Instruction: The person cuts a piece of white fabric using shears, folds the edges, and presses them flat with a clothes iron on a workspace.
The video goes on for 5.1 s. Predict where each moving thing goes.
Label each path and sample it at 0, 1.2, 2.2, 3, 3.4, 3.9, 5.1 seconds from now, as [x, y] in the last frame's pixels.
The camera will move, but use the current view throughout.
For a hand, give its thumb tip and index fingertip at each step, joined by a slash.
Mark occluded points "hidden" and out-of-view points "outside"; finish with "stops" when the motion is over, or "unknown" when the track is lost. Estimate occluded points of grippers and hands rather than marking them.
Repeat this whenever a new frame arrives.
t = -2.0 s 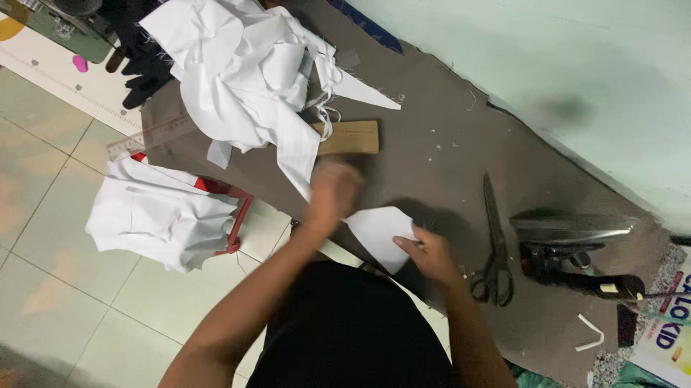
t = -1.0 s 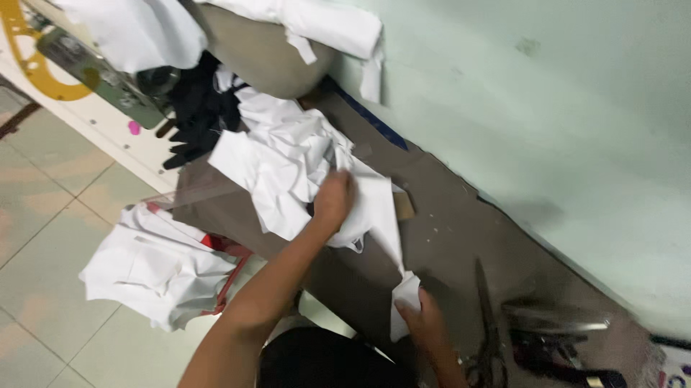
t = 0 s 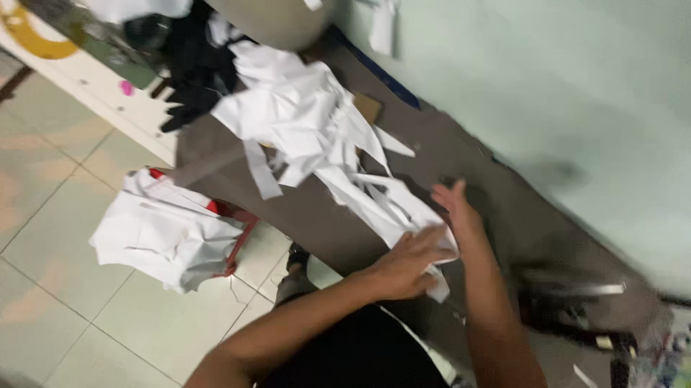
large white fabric remnant: [318, 140] [334, 154] [331, 170] [320, 172] [377, 154] [345, 167] [337, 150]
left hand: [440, 276]/[445, 248] [376, 202]/[371, 208] [279, 151]/[276, 167] [314, 205]/[305, 202] [351, 134]/[349, 139] [391, 224]/[383, 208] [339, 217]/[333, 211]
right hand: [453, 179]/[435, 184] [540, 301]/[531, 300] [508, 332]/[511, 319] [379, 245]/[388, 238] [555, 252]/[579, 252] [436, 295]/[444, 284] [437, 225]/[442, 223]

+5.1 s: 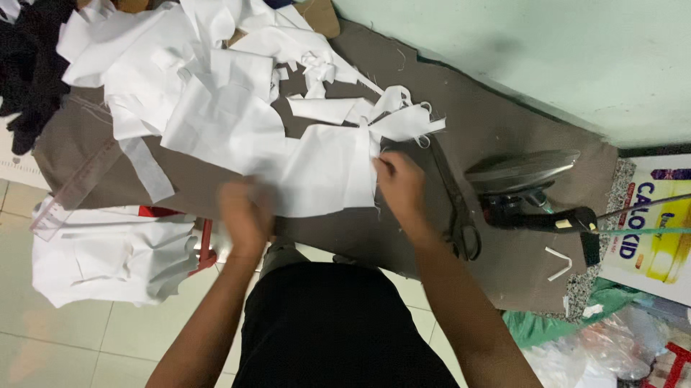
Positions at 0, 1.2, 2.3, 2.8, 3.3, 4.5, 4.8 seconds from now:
large white fabric remnant: [232, 108] [244, 113] [274, 143] [290, 158] [284, 152] [278, 145] [269, 142]
large black shears: [457, 210] [457, 210] [457, 211] [435, 263] [401, 255] [409, 239] [389, 228]
left hand: [263, 184]/[254, 180] [247, 155]/[245, 144] [368, 265]/[363, 250] [353, 252]/[347, 254] [340, 260]/[337, 263] [354, 239]/[352, 239] [357, 237]/[352, 240]
right hand: [372, 158]/[377, 154] [370, 165]/[374, 163] [455, 251]/[471, 219] [474, 277]/[461, 271] [428, 282]/[430, 261] [439, 261]/[435, 248] [417, 250]/[420, 242]

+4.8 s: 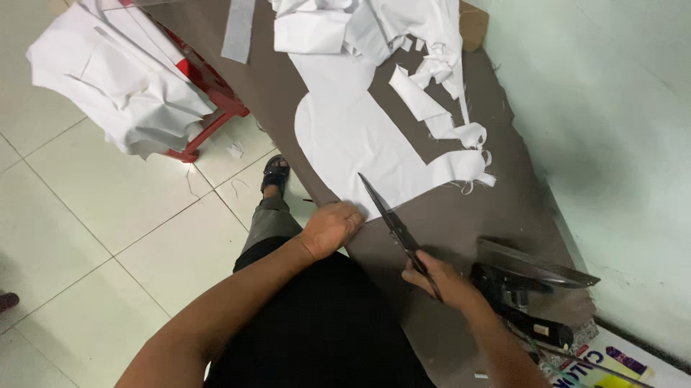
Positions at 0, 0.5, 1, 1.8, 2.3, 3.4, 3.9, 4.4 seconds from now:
large white fabric remnant: [356, 86] [353, 72] [355, 57] [356, 53] outside outside stops
large black shears: [397, 232] [381, 203] [358, 162] [439, 258] [456, 255] [444, 263] [320, 223] [315, 211]
straight white fabric strip: hidden hidden hidden [325, 159] [328, 159] [372, 183] [377, 182] [378, 185]
left hand: [362, 220]/[356, 220] [363, 215]/[356, 220] [364, 217]/[357, 220] [400, 173]/[405, 163] [334, 70]/[339, 67] [327, 148]/[321, 136] [332, 147]/[323, 136] [333, 150]/[323, 139]
right hand: [404, 267]/[406, 265] [384, 230]/[392, 233] [360, 188]/[375, 207] [424, 291]/[438, 287] [372, 210]/[384, 205] [420, 305]/[443, 285] [306, 268]/[295, 267] [295, 239]/[294, 251]

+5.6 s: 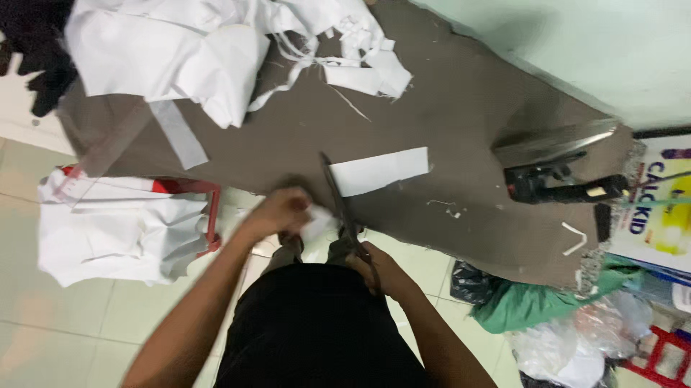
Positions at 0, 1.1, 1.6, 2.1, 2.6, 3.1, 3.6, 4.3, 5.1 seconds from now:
large black shears: [348, 221] [484, 185] [484, 185] [480, 183] [436, 281] [421, 266] [418, 254] [414, 231] [416, 198]
straight white fabric strip: [380, 171] [416, 185] [395, 160] [390, 163] [393, 163] [391, 164] stops
left hand: [306, 211]/[302, 204] [410, 187]/[411, 178] [360, 115]/[375, 103] [399, 226]/[408, 193] [395, 213]/[385, 161] [394, 222]/[380, 168] stops
right hand: [348, 255]/[353, 260] [424, 186]/[432, 169] [398, 207]/[397, 200] [470, 224]/[491, 195] [445, 317]/[436, 322] [414, 305]/[411, 306] [409, 293]/[409, 298] [404, 263]/[403, 272] [402, 230]/[402, 245]

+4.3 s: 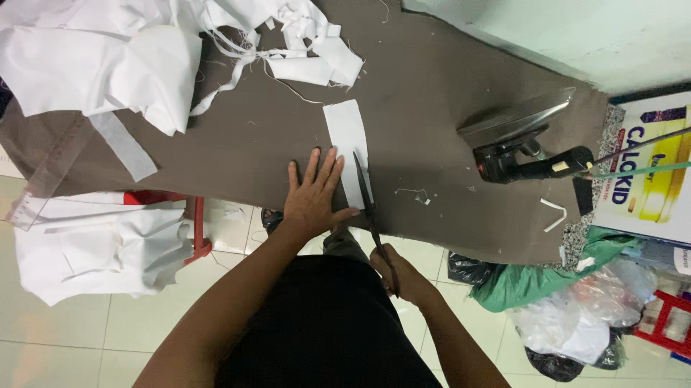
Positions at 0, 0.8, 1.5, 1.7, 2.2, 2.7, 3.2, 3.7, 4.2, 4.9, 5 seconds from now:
large white fabric remnant: [140, 59] [140, 59] [140, 59] [140, 59] [140, 59] [140, 59] [83, 2] [137, 33] [182, 55] [204, 81] [210, 80]
large black shears: [373, 221] [365, 188] [361, 165] [360, 160] [443, 153] stops
straight white fabric strip: [348, 151] [344, 153] [343, 152] [342, 153] [344, 162] [344, 162] [369, 109] [396, 88] stops
tapered white fabric offcut: hidden hidden hidden [359, 134] [359, 134] [407, 74] [405, 62] stops
left hand: [358, 214]/[343, 158] [359, 212]/[343, 156] [359, 211]/[343, 155] [358, 210]/[343, 155] [342, 160]/[333, 141] [295, 191]/[288, 189] [99, 97]/[74, 90] [317, 187]/[313, 188] [227, 152]/[222, 136] [201, 142]/[188, 134] [198, 136]/[172, 127]
right hand: [371, 253]/[374, 263] [362, 220]/[367, 235] [371, 195]/[374, 219] [360, 195]/[373, 203] [412, 174]/[422, 153] [389, 108]/[409, 80] [391, 105]/[395, 105] [395, 118]/[372, 135] [348, 132]/[373, 122] [415, 189]/[417, 200] [407, 195]/[416, 203]

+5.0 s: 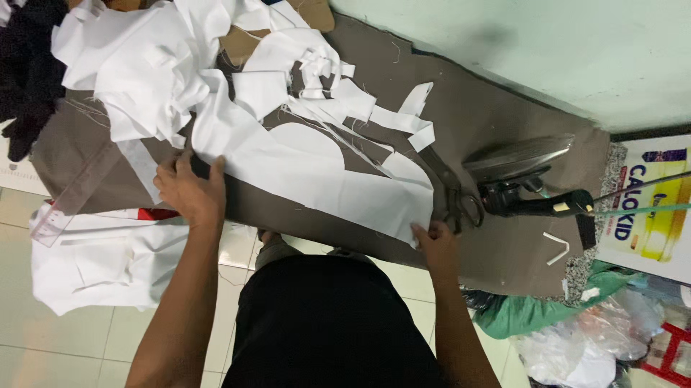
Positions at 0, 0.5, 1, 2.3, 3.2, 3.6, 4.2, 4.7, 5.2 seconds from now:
large white fabric remnant: [238, 119] [227, 111] [206, 87] [215, 144] [219, 142] [211, 142] [207, 138] [204, 139] [208, 132]
left hand: [218, 161]/[194, 153] [221, 146]/[189, 139] [70, 97]/[7, 61] [181, 177]/[136, 158] [213, 195]/[216, 177] [173, 214]/[176, 192] [203, 202]/[190, 200] [264, 212]/[266, 199] [296, 230]/[296, 197]
right hand: [414, 223]/[423, 231] [454, 217]/[472, 204] [440, 187]/[460, 155] [406, 210]/[427, 200] [419, 217]/[419, 214] [395, 233]/[396, 228] [393, 187]/[401, 189] [394, 158]/[409, 140] [393, 184]/[392, 181]

